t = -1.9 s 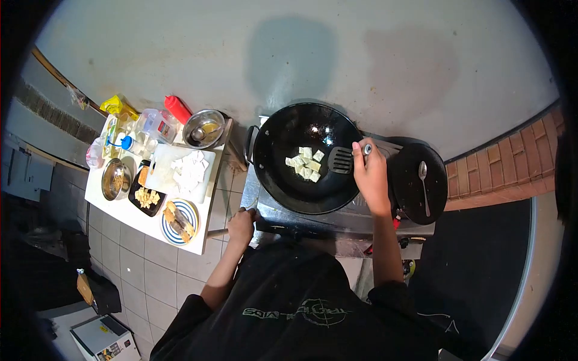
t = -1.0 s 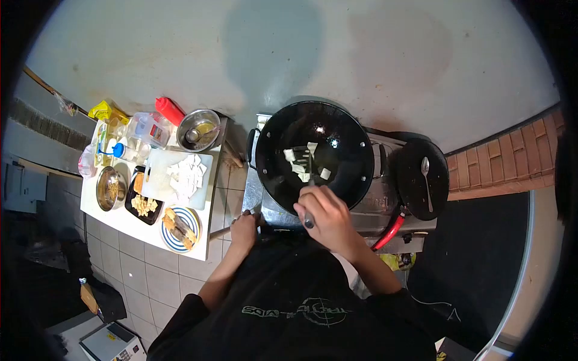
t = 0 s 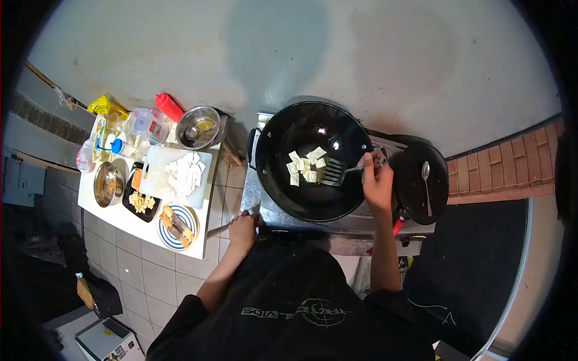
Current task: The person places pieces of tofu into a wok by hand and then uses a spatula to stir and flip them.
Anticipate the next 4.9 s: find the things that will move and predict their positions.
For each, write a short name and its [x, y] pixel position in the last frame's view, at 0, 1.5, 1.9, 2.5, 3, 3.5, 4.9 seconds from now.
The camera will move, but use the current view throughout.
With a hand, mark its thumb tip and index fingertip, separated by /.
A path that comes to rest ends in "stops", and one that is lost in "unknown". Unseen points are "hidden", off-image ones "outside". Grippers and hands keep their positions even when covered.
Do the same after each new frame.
slotted spatula: [346, 170] [341, 172] [342, 167] [348, 166] [360, 159] [351, 157] [354, 160]
bunch of tofu cubes: [306, 166] [309, 166] [308, 166] [319, 166] stops
right hand: [366, 153]/[364, 163] [349, 180]/[351, 182] [348, 173]/[351, 174] [357, 173]/[359, 174] [368, 150]/[372, 154] [366, 143]/[366, 151] [362, 158]/[366, 159]

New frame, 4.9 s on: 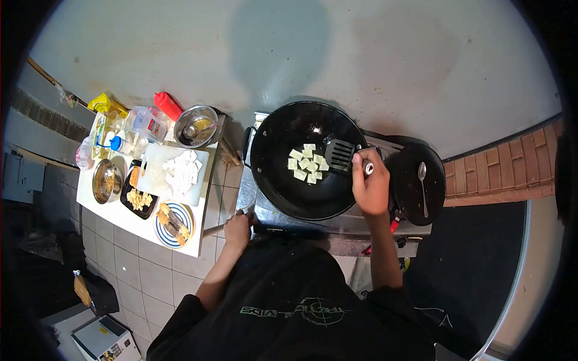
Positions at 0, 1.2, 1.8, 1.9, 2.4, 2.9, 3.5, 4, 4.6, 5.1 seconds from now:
slotted spatula: [348, 159] [333, 168] [335, 166] [334, 168] [337, 169] [334, 165] [320, 173] [327, 172] [330, 180] [320, 182]
right hand: [355, 156]/[359, 158] [355, 150]/[351, 160] [337, 183]/[340, 184] [336, 187]/[339, 188] [342, 182]/[344, 184] [345, 166]/[345, 171] [333, 186]/[334, 189] [334, 182]/[337, 185] [344, 189]/[345, 194] [340, 190]/[339, 197]

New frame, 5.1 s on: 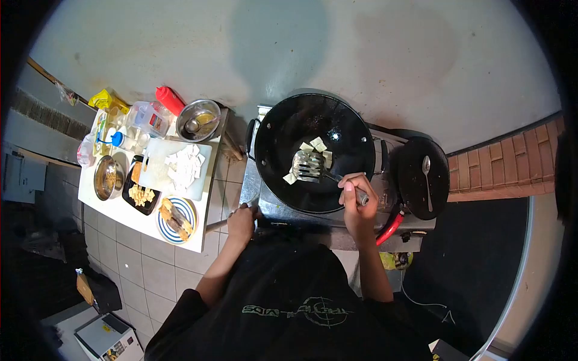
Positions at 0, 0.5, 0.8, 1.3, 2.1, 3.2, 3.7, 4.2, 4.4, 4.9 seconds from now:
slotted spatula: [326, 174] [334, 174] [334, 165] [329, 160] [313, 178] [346, 158] [309, 168] [350, 143] [342, 148] [348, 160]
bunch of tofu cubes: [308, 160] [304, 159] [306, 160] [310, 163] [311, 158] [313, 162] [311, 159] [312, 158] [314, 158] [321, 159]
right hand: [346, 182]/[346, 189] [345, 184]/[347, 188] [343, 175]/[344, 177] [338, 163]/[340, 168] [322, 193]/[325, 195] [350, 164]/[352, 167] [308, 182]/[313, 182] [356, 149]/[358, 151] [348, 157]/[350, 159] [349, 166]/[352, 169]

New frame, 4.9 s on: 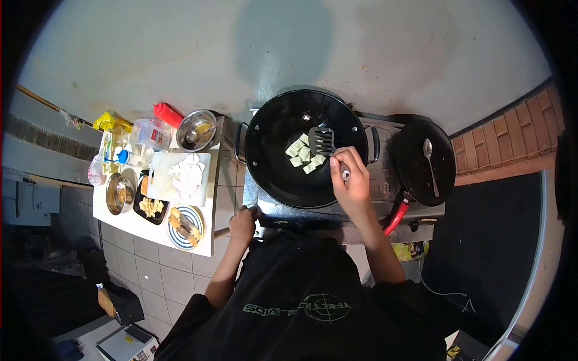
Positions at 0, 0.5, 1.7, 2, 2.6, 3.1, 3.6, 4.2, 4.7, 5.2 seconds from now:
slotted spatula: [331, 151] [321, 152] [323, 152] [324, 151] [341, 142] [336, 133] [336, 134] [336, 140] [330, 139] [349, 140]
right hand: [332, 157]/[336, 159] [329, 155]/[332, 160] [329, 157]/[333, 160] [331, 158]/[333, 161] [353, 133]/[358, 135] [341, 114]/[348, 117] [346, 122]/[352, 128] [344, 137]/[348, 140] [345, 135]/[346, 140] [365, 132]/[362, 138]

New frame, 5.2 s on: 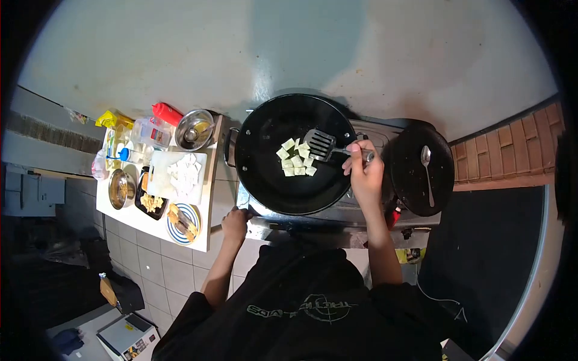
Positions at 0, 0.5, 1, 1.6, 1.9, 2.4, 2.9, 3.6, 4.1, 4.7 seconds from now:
slotted spatula: [336, 150] [337, 146] [324, 146] [318, 150] [312, 152] [316, 148] [311, 151] [309, 148] [302, 147] [297, 155]
bunch of tofu cubes: [296, 158] [299, 160] [294, 160] [293, 160] [291, 161] [292, 162] [290, 161] [290, 161] [287, 161] [285, 168]
right hand: [353, 143]/[350, 149] [340, 149]/[344, 150] [335, 147]/[336, 151] [328, 156]/[331, 158] [319, 158]/[322, 158] [321, 158]/[325, 159] [314, 160]/[318, 160] [310, 159]/[313, 158] [302, 161]/[306, 160] [301, 166]/[304, 164]

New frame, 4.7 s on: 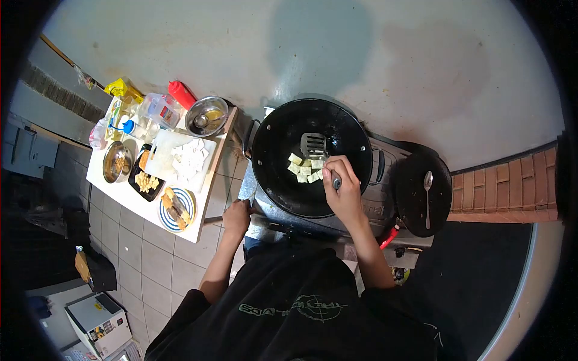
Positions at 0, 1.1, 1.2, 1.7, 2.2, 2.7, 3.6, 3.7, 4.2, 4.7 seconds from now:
slotted spatula: [322, 157] [337, 166] [336, 166] [326, 176] [328, 177] [330, 172] [337, 160] [343, 161] [354, 153] [331, 168]
right hand: [324, 168]/[328, 167] [344, 182]/[345, 182] [339, 183]/[342, 182] [340, 190]/[342, 190] [331, 195]/[334, 193] [334, 189]/[337, 187] [352, 146]/[351, 156] [355, 150]/[355, 159] [356, 167]/[360, 167] [335, 183]/[339, 184]

